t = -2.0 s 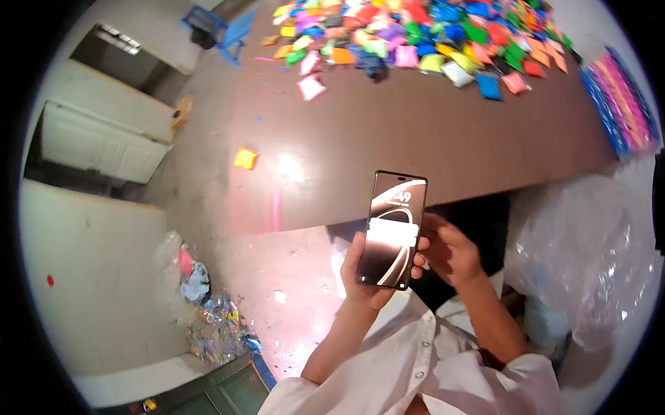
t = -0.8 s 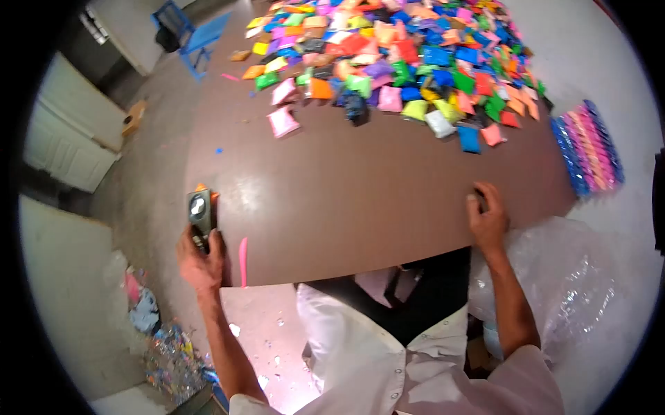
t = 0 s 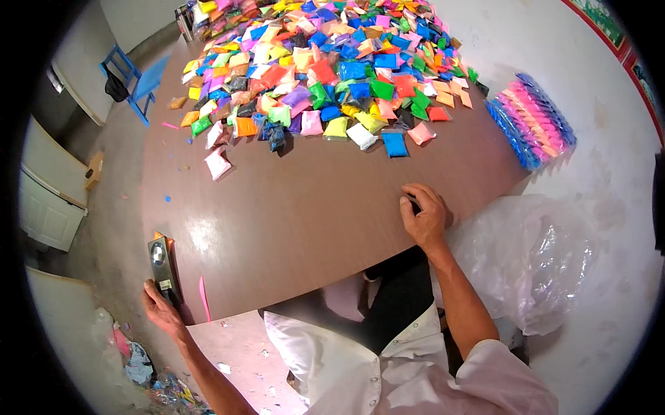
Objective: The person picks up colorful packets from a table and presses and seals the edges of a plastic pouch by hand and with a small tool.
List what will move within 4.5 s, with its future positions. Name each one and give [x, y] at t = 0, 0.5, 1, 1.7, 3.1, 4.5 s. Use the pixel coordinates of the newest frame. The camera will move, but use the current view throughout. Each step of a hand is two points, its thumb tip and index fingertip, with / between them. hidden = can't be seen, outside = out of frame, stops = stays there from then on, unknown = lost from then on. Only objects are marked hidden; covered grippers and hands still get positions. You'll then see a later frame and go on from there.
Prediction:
small dark blue packet: [330, 113] [330, 113] [330, 113] [330, 113] [332, 106] [341, 105]
right hand: [408, 200]/[408, 189] [410, 199]/[408, 189] [409, 200]/[409, 190] [407, 201]/[407, 191] [339, 104]/[341, 99] [350, 95]/[343, 101]

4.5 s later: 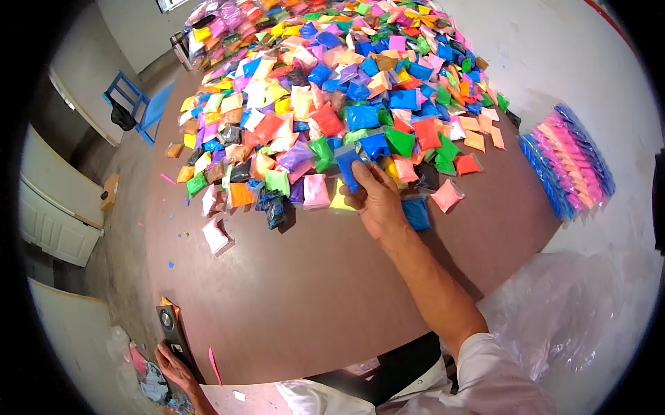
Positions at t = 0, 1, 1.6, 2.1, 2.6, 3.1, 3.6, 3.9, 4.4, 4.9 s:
small dark blue packet: [349, 168] [373, 147] [434, 171] [479, 192] hidden hidden hidden hidden hidden hidden
dark blue packet: [375, 146] [390, 138] [416, 147] [488, 195] [482, 197] stops
bright blue packet: [335, 144] [335, 144] [335, 144] [335, 144] [335, 144] [335, 144] [335, 144] [346, 164] [370, 206] [359, 291]
right hand: [358, 163]/[350, 167] [392, 142]/[392, 137] [425, 151]/[423, 144] [498, 200]/[492, 194] [495, 200]/[496, 195] [498, 190]/[503, 183] [345, 167]/[342, 148] [328, 159]/[329, 140] [379, 204]/[372, 213] [362, 289]/[365, 284]

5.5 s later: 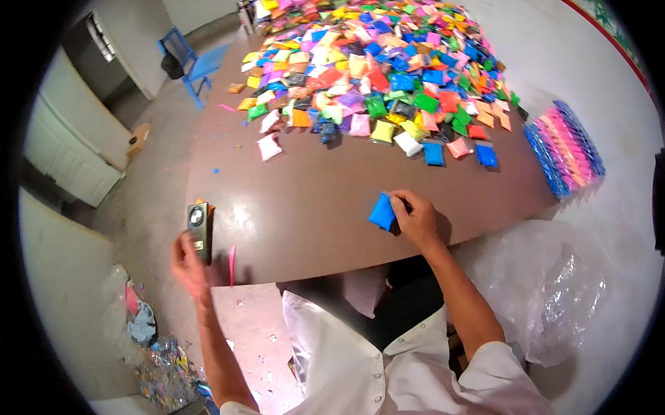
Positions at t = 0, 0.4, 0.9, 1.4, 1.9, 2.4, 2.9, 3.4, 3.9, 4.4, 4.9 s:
bright blue packet: [382, 213] [349, 236] [343, 235] [340, 235] [343, 230] [346, 230] [352, 232] [348, 238] [348, 239] [346, 239] [354, 228]
left hand: [186, 237]/[189, 233] [348, 228]/[340, 227] [346, 229]/[342, 230] [348, 235]/[343, 233] [346, 236]/[339, 237] [343, 240]/[339, 236] [344, 232]/[343, 229] [343, 233]/[343, 228] [337, 232]/[335, 228] [289, 285]/[287, 278] [284, 312]/[280, 296]
right hand: [394, 198]/[394, 193] [356, 231]/[354, 222] [355, 232]/[354, 228] [354, 230]/[353, 225] [355, 229]/[355, 219] [358, 227]/[357, 219] [356, 233]/[354, 223] [358, 233]/[356, 225] [356, 234]/[353, 228] [356, 233]/[354, 226] [358, 225]/[357, 217]

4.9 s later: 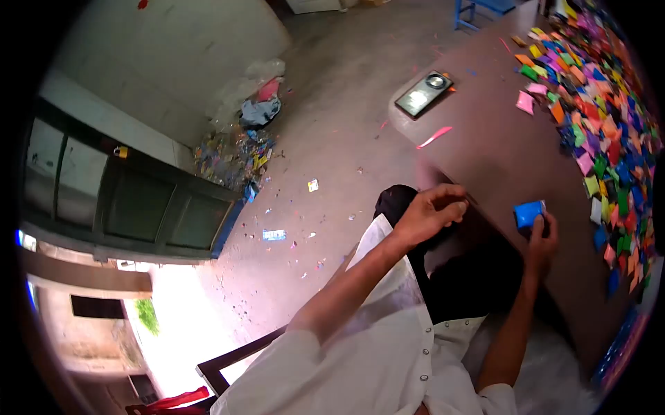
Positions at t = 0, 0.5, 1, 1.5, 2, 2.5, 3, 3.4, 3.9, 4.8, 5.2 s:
bright blue packet: [529, 216] [547, 214] [551, 211] [530, 218] [514, 227] [517, 185] [516, 184] [515, 187] stops
left hand: [461, 205]/[463, 193] [414, 194]/[418, 193] [355, 166]/[363, 163] [469, 204]/[476, 195] [520, 215]/[516, 212] [518, 167]/[511, 176] stops
right hand: [539, 216]/[540, 211] [555, 216]/[557, 213] [556, 218]/[565, 211] [544, 216]/[541, 216] [526, 225]/[525, 221] [535, 246]/[544, 237] [536, 238]/[552, 220] [526, 288]/[537, 277] [522, 295]/[529, 292] [541, 286]/[549, 286] [551, 287]/[556, 292]

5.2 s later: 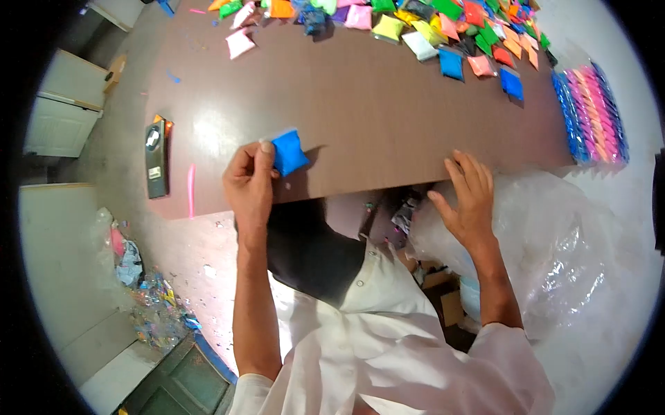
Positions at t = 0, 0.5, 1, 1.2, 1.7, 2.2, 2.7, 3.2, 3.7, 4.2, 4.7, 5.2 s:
bright blue packet: [288, 153] [314, 121] [291, 110] [293, 104] [290, 90] [280, 74] [286, 66] [277, 77] [291, 95] [292, 98] [293, 103] [286, 91]
left hand: [266, 143]/[272, 152] [292, 111]/[299, 117] [277, 92]/[283, 108] [279, 87]/[286, 107] [279, 77]/[293, 95] [277, 84]/[291, 93] [285, 80]/[299, 91] [274, 85]/[290, 96] [279, 83]/[287, 95] [272, 83]/[282, 94] [278, 87]/[284, 94] [265, 78]/[279, 92]
right hand: [440, 182]/[453, 179] [329, 103]/[329, 100] [283, 86]/[289, 89] [289, 78]/[292, 84] [287, 71]/[298, 80] [290, 64]/[294, 72] [300, 59]/[299, 63] [288, 73]/[289, 77] [291, 72]/[291, 76] [293, 79]/[291, 79] stops

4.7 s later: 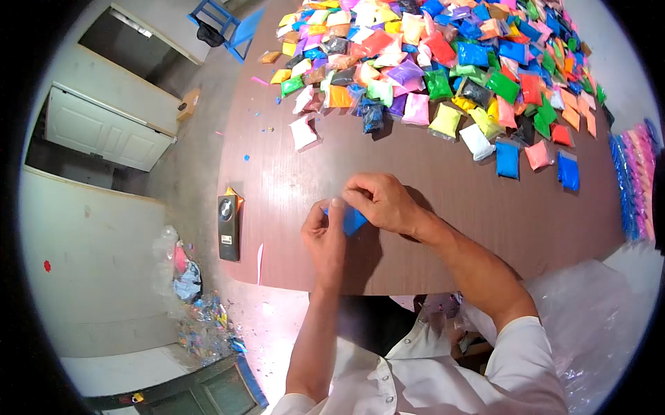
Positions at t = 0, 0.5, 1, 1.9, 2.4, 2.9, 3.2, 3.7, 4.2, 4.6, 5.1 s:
bright blue packet: [350, 217] [343, 206] [340, 200] [336, 185] [336, 192] [338, 196] [342, 193] [341, 194] [341, 195] [342, 206] [344, 211]
left hand: [336, 201]/[342, 205] [323, 196]/[337, 207] [333, 201]/[343, 209] [335, 203]/[347, 211] [343, 201]/[347, 206] [350, 206]/[349, 204] [354, 204]/[353, 207] [352, 207]/[351, 204] [338, 204]/[345, 206] [334, 202]/[342, 203] [327, 201]/[337, 203]
right hand: [347, 196]/[349, 195] [345, 194]/[347, 192] [343, 190]/[348, 190] [344, 189]/[345, 181] [343, 192]/[343, 183] [344, 193]/[343, 186] [347, 187]/[345, 183] [349, 186]/[345, 182] [347, 189]/[346, 184] [346, 198]/[345, 192] [345, 201]/[345, 196]

